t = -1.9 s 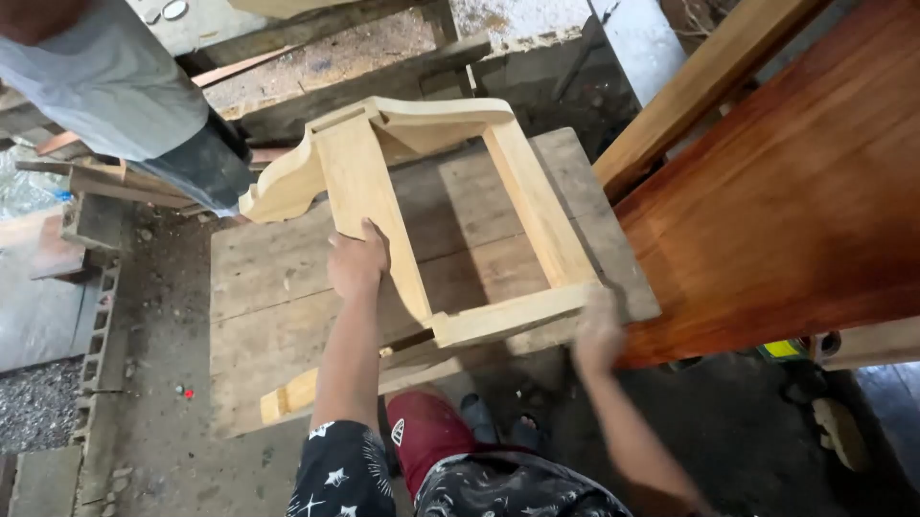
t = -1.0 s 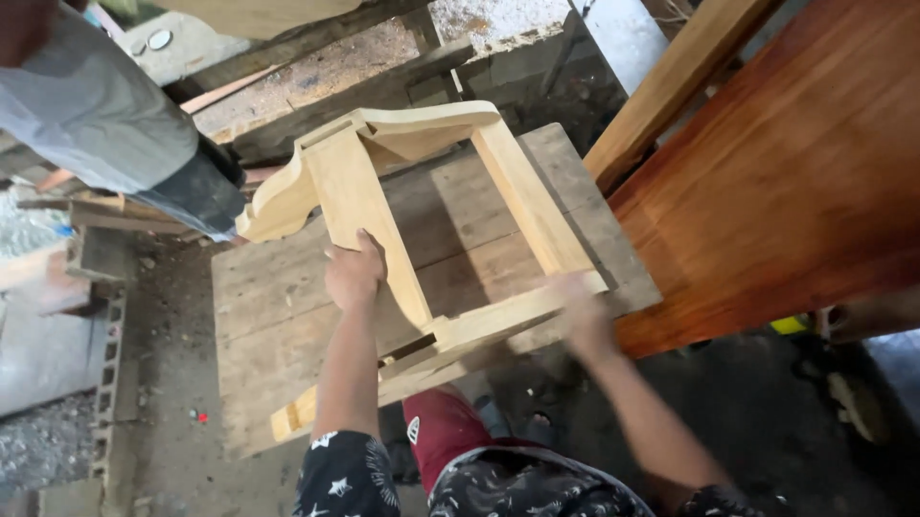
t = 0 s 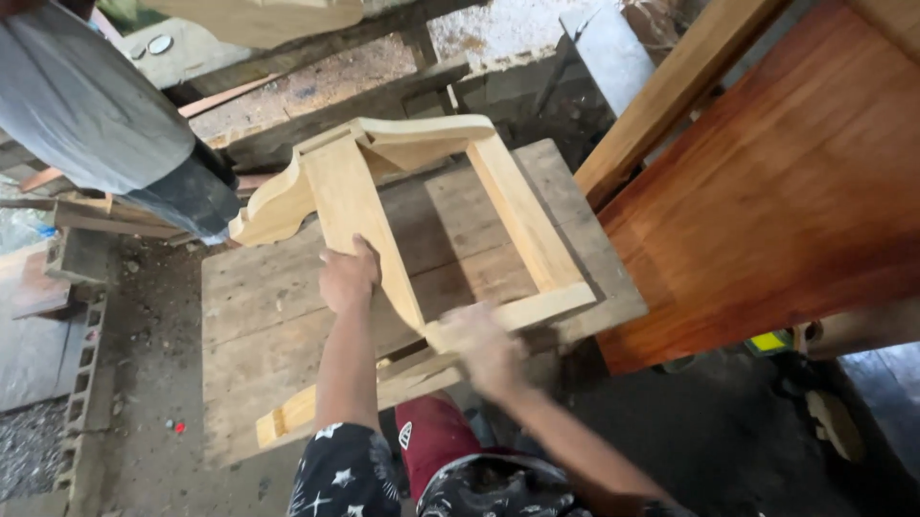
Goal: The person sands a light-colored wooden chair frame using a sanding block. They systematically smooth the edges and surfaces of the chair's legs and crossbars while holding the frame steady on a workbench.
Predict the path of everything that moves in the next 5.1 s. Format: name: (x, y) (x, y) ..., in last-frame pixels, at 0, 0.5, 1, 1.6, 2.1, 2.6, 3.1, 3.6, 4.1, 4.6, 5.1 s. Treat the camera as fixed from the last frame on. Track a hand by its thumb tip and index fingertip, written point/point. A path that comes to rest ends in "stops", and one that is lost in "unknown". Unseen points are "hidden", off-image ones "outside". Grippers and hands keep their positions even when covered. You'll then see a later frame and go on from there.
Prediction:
small sanding block (sandpaper): (454, 329) (591, 299) (549, 306) (420, 340) (581, 294) (587, 295) (581, 296) (588, 291) (576, 301) (586, 294) (583, 295)
right hand: (480, 327)/(472, 310) (584, 294)/(583, 287) (533, 322)/(535, 319) (406, 371)/(394, 359) (563, 298)/(561, 284) (584, 289)/(578, 281) (571, 300)/(569, 286) (586, 293)/(585, 286) (569, 305)/(567, 288) (582, 305)/(578, 291) (576, 295)/(571, 286)

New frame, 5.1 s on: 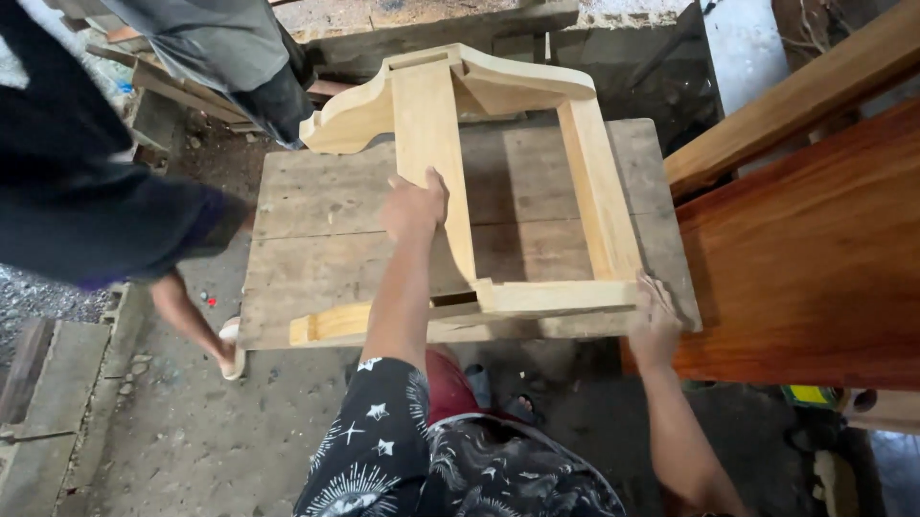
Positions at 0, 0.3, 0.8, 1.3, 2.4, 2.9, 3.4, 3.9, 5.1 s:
small sanding block (sandpaper): (648, 290) (509, 285) (501, 284) (512, 293) (547, 299) (577, 289) (650, 294) (654, 293) (475, 299)
right hand: (642, 289)/(637, 278) (496, 302)/(489, 285) (492, 303)/(487, 282) (499, 311)/(490, 298) (538, 322)/(535, 306) (573, 310)/(556, 297) (637, 295)/(642, 284) (650, 293)/(654, 282) (496, 300)/(493, 287)

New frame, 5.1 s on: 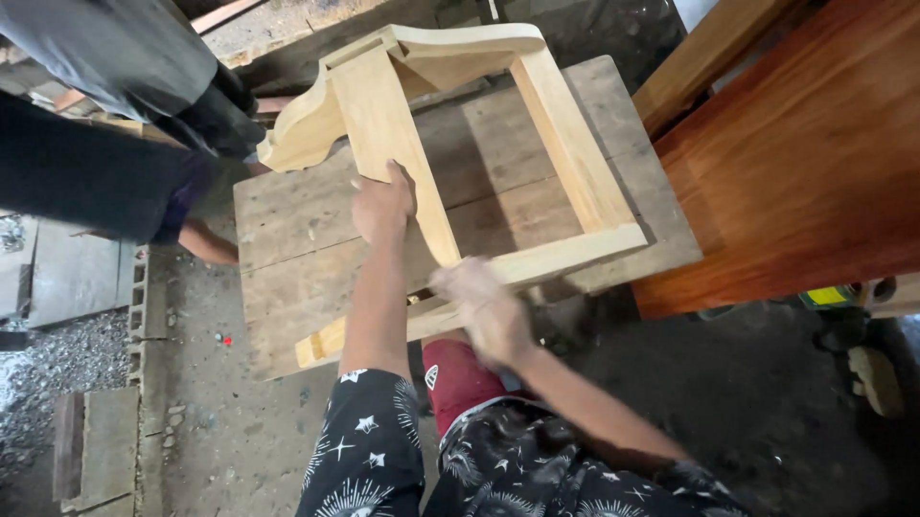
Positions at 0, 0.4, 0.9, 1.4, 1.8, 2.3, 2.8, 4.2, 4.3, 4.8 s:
small sanding block (sandpaper): (460, 281) (650, 272) (575, 250) (620, 227) (627, 237) (638, 238) (639, 233) (639, 229) (557, 248) (514, 254)
right hand: (481, 278)/(476, 266) (636, 278)/(633, 261) (554, 255)/(539, 241) (625, 235)/(605, 219) (615, 247)/(610, 230) (622, 246)/(611, 227) (624, 247)/(614, 228) (625, 243)/(619, 231) (559, 267)/(554, 250) (530, 272)/(513, 248)

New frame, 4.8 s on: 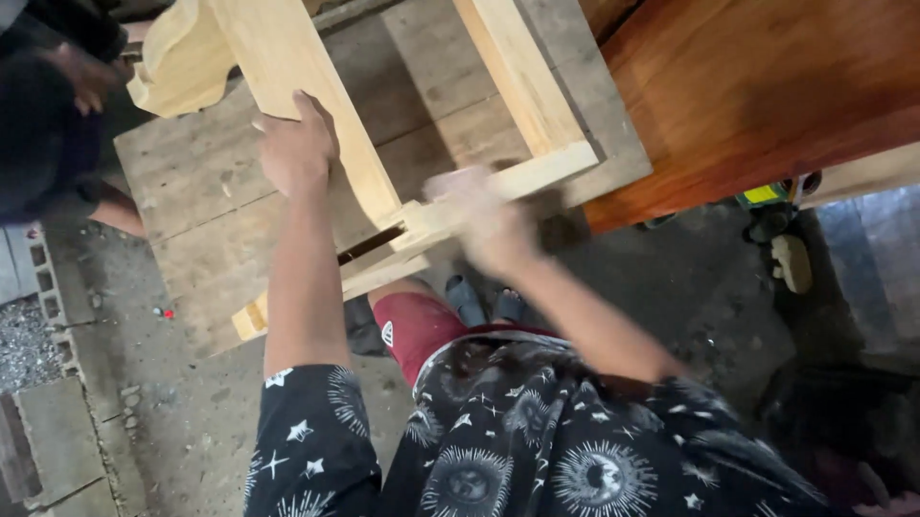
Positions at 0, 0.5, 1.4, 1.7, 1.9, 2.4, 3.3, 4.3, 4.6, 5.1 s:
small sanding block (sandpaper): (457, 191) (465, 207) (443, 209) (588, 157) (460, 206) (428, 222) (577, 169) (498, 181) (569, 164) (578, 155)
right hand: (477, 210)/(456, 185) (489, 222)/(475, 197) (436, 233)/(438, 212) (562, 165)/(562, 147) (454, 218)/(452, 191) (430, 243)/(423, 235) (561, 171)/(554, 163) (493, 189)/(483, 173) (540, 178)/(538, 160) (555, 172)/(555, 155)

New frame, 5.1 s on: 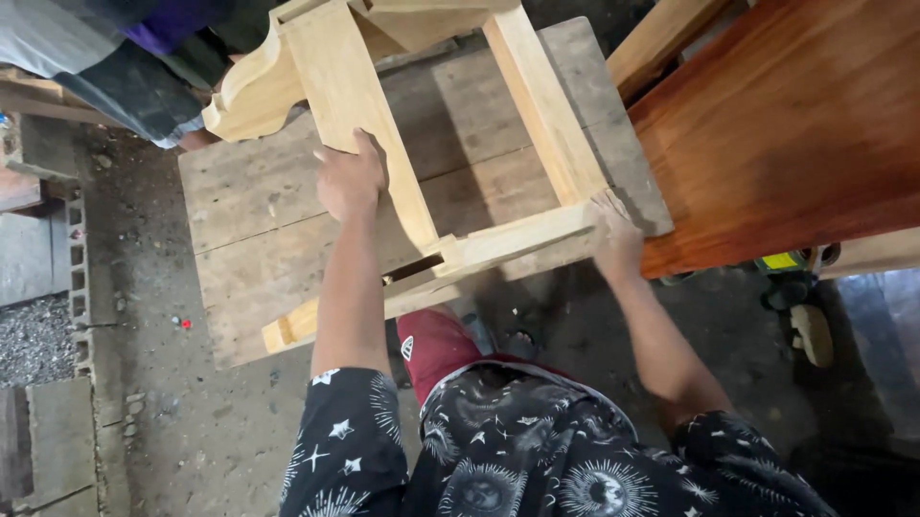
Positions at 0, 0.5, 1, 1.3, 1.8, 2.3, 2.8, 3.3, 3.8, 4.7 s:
small sanding block (sandpaper): (607, 208) (605, 209) (610, 211) (463, 259) (462, 250) (467, 252) (474, 255) (476, 257) (474, 252) (510, 238)
right hand: (584, 222)/(585, 206) (576, 226)/(581, 211) (584, 222)/(583, 208) (466, 271)/(456, 261) (454, 265)/(445, 247) (465, 267)/(456, 250) (474, 274)/(468, 260) (472, 278)/(466, 256) (474, 268)/(468, 251) (510, 254)/(503, 237)

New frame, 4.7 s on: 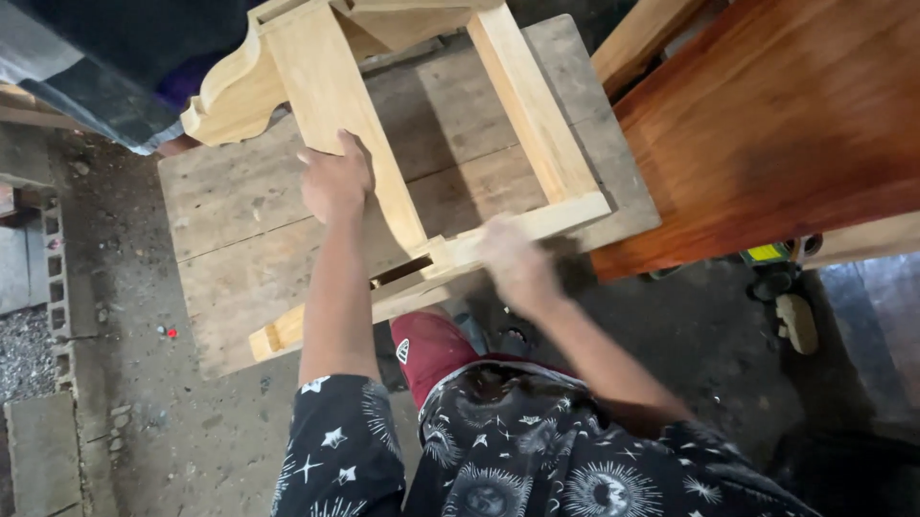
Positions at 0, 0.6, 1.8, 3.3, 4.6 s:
small sanding block (sandpaper): (500, 237) (448, 256) (504, 241) (504, 234) (462, 247)
right hand: (500, 253)/(494, 236) (439, 286)/(430, 270) (491, 259)/(483, 244) (503, 247)/(495, 234) (454, 265)/(445, 250)

